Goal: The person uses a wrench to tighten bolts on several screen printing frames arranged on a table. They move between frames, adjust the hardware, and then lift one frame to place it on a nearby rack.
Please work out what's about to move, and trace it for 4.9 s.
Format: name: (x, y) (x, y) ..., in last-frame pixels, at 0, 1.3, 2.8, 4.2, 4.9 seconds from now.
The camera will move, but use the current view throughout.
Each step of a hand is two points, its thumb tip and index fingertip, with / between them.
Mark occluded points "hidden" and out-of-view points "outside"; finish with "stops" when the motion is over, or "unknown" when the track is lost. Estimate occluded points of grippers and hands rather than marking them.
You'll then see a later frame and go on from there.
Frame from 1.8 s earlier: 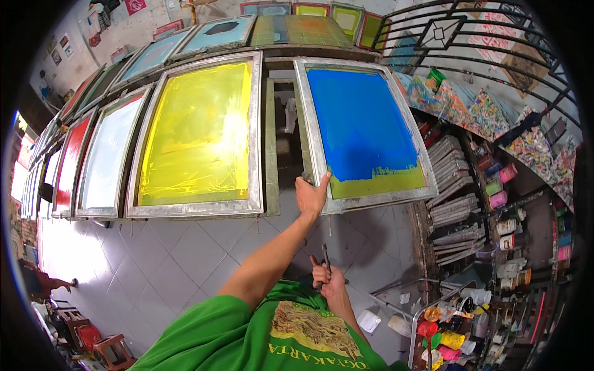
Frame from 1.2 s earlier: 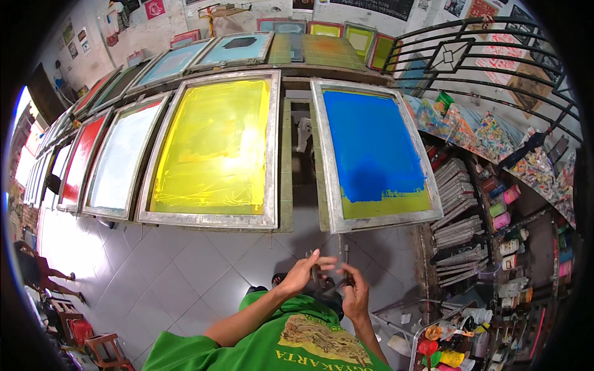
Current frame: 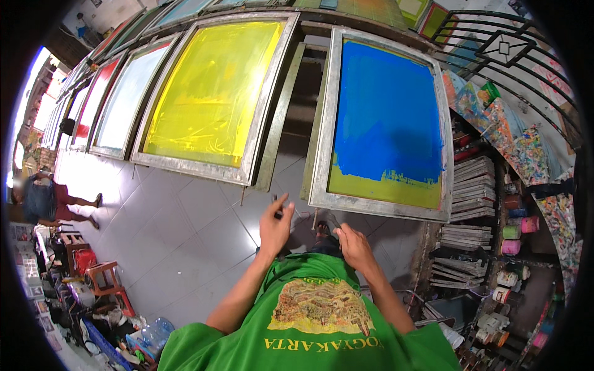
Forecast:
metal Y-shaped socket wrench: (278, 208) (297, 162) (313, 150) (306, 158) (303, 156)
dark metal socket wrench: (330, 232) (330, 217) hidden hidden hidden
left hand: (293, 206)/(286, 194) (334, 159)/(300, 163) (353, 159)/(319, 143) (352, 162)/(306, 152) (353, 159)/(306, 149)
right hand: (339, 231)/(339, 231) (330, 216)/(332, 211) (332, 214)/(334, 216) (328, 223)/(328, 208) (327, 220)/(324, 205)

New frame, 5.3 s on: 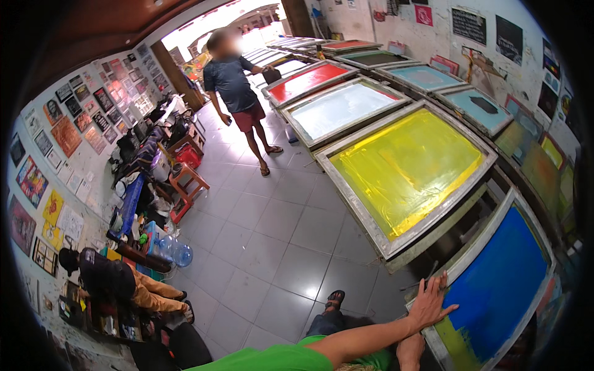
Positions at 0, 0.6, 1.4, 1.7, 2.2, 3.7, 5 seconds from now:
metal Y-shaped socket wrench: (433, 276) (433, 278) (311, 309) (328, 321) (364, 341) (370, 326) (350, 322)
dark metal socket wrench: hidden (413, 330) (375, 331) (360, 330) (380, 339) (362, 340) (369, 338)
left hand: (456, 303)/(442, 271) (449, 292)/(434, 263) (334, 294)/(337, 289) (342, 308)/(346, 304) (379, 312)/(369, 329) (377, 326)/(386, 320) (358, 328)/(363, 322)
right hand: (401, 331)/(404, 331) (407, 329)/(413, 326) (381, 310)/(382, 311) (357, 327)/(362, 326) (378, 336)/(370, 345) (368, 332)/(366, 332) (372, 332)/(368, 335)

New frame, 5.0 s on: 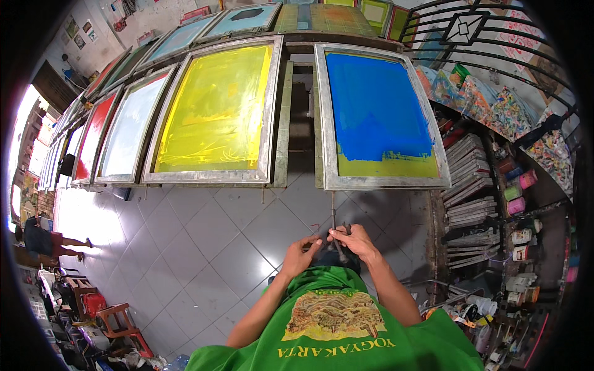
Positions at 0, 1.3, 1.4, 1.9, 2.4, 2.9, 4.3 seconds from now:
metal Y-shaped socket wrench: (310, 247) (323, 253) (324, 248) (327, 248) (332, 247) (337, 246) (333, 244)
dark metal socket wrench: (337, 237) (337, 238) (337, 234) (335, 230) (341, 241) (338, 226) (338, 223)
left hand: (320, 242)/(317, 235) (348, 249)/(352, 246) (341, 238)/(357, 247) (329, 236)/(328, 245) (343, 243)/(343, 240) (337, 232)/(342, 242) (331, 231)/(341, 237)
right hand: (332, 232)/(333, 237) (332, 244)/(342, 246) (341, 228)/(351, 239) (334, 231)/(332, 242) (337, 248)/(337, 241) (368, 214)/(355, 223) (343, 217)/(335, 219)

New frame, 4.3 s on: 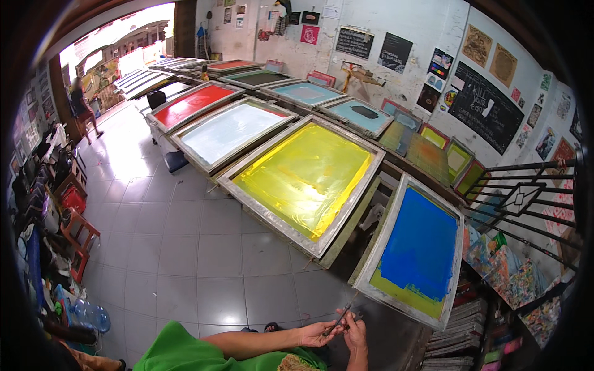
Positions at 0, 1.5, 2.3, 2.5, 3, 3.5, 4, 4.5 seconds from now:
left hand: (334, 320)/(340, 328) (330, 326)/(340, 328) (326, 325)/(329, 336) (326, 327)/(325, 332) (336, 306)/(330, 307) (348, 310)/(340, 309) (348, 308)/(343, 312) (352, 302)/(350, 303)
right hand: (350, 315)/(343, 313) (345, 312)/(340, 321) (337, 317)/(332, 320) (337, 315)/(332, 316) (334, 318)/(337, 322) (336, 318)/(338, 321) (348, 322)/(339, 323) (341, 319)/(341, 325)

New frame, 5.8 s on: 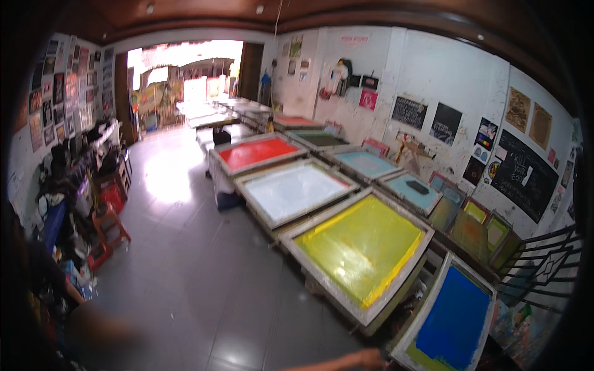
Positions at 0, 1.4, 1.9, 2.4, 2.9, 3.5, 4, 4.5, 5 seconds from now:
left hand: (386, 364)/(378, 367) (365, 199)/(352, 176) (389, 259)/(381, 263) outside/(380, 370) outside (382, 369)/outside (384, 367)/(377, 366) (384, 367)/(375, 368) (383, 370)/outside

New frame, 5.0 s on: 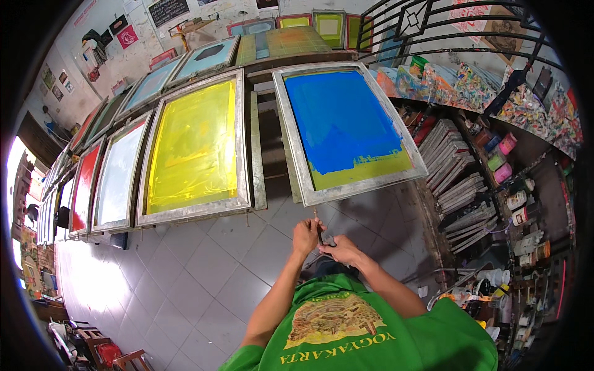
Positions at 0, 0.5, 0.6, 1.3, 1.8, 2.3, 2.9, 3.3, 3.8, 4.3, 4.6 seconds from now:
metal Y-shaped socket wrench: (320, 257) (344, 268) (354, 261) (432, 258) (448, 251) (458, 229) (469, 203) (445, 198) (367, 249) (252, 290) (193, 254)
dark metal socket wrench: (323, 240) (342, 251) (354, 248) (436, 251) (456, 248) (465, 222) (471, 191) (442, 184) (375, 243) (291, 245) (284, 229)
long thin metal bolt: (316, 214) (326, 211) (340, 212) (461, 155) (485, 107) hidden hidden hidden hidden hidden hidden
left hand: (319, 218)/(320, 226) (328, 220)/(324, 223) (342, 222)/(339, 226) (456, 167)/(453, 165) (482, 113)/(479, 110) (495, 87)/(494, 88) (477, 115)/(472, 116) (442, 184)/(432, 188) (377, 243)/(378, 247) (256, 289)/(258, 277) (199, 260)/(202, 254)
right hand: (320, 247)/(325, 250) (339, 261)/(341, 265) (353, 256)/(352, 262) (438, 243)/(433, 249) (461, 240)/(456, 243) (472, 217)/(468, 214) (467, 191)/(466, 187) (440, 184)/(438, 194) (371, 249)/(367, 257) (287, 249)/(278, 246) (284, 230)/(284, 230)

